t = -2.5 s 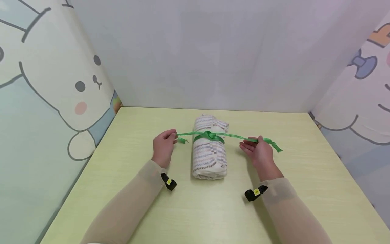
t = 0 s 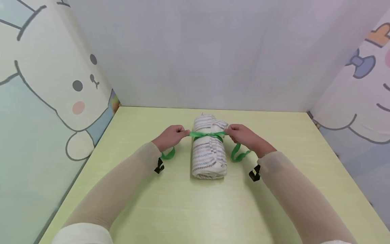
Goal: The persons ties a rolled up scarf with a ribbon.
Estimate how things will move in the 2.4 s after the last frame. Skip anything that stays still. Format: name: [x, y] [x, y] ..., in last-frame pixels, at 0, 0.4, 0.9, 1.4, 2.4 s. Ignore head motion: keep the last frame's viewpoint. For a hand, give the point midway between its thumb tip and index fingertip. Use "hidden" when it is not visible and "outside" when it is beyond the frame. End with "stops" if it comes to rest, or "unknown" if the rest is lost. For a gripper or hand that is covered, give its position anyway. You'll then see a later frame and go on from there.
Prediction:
left hand: [185, 136] [177, 133] [157, 141] [147, 140] [140, 146]
right hand: [231, 135] [241, 130] [263, 136] [278, 135] unknown

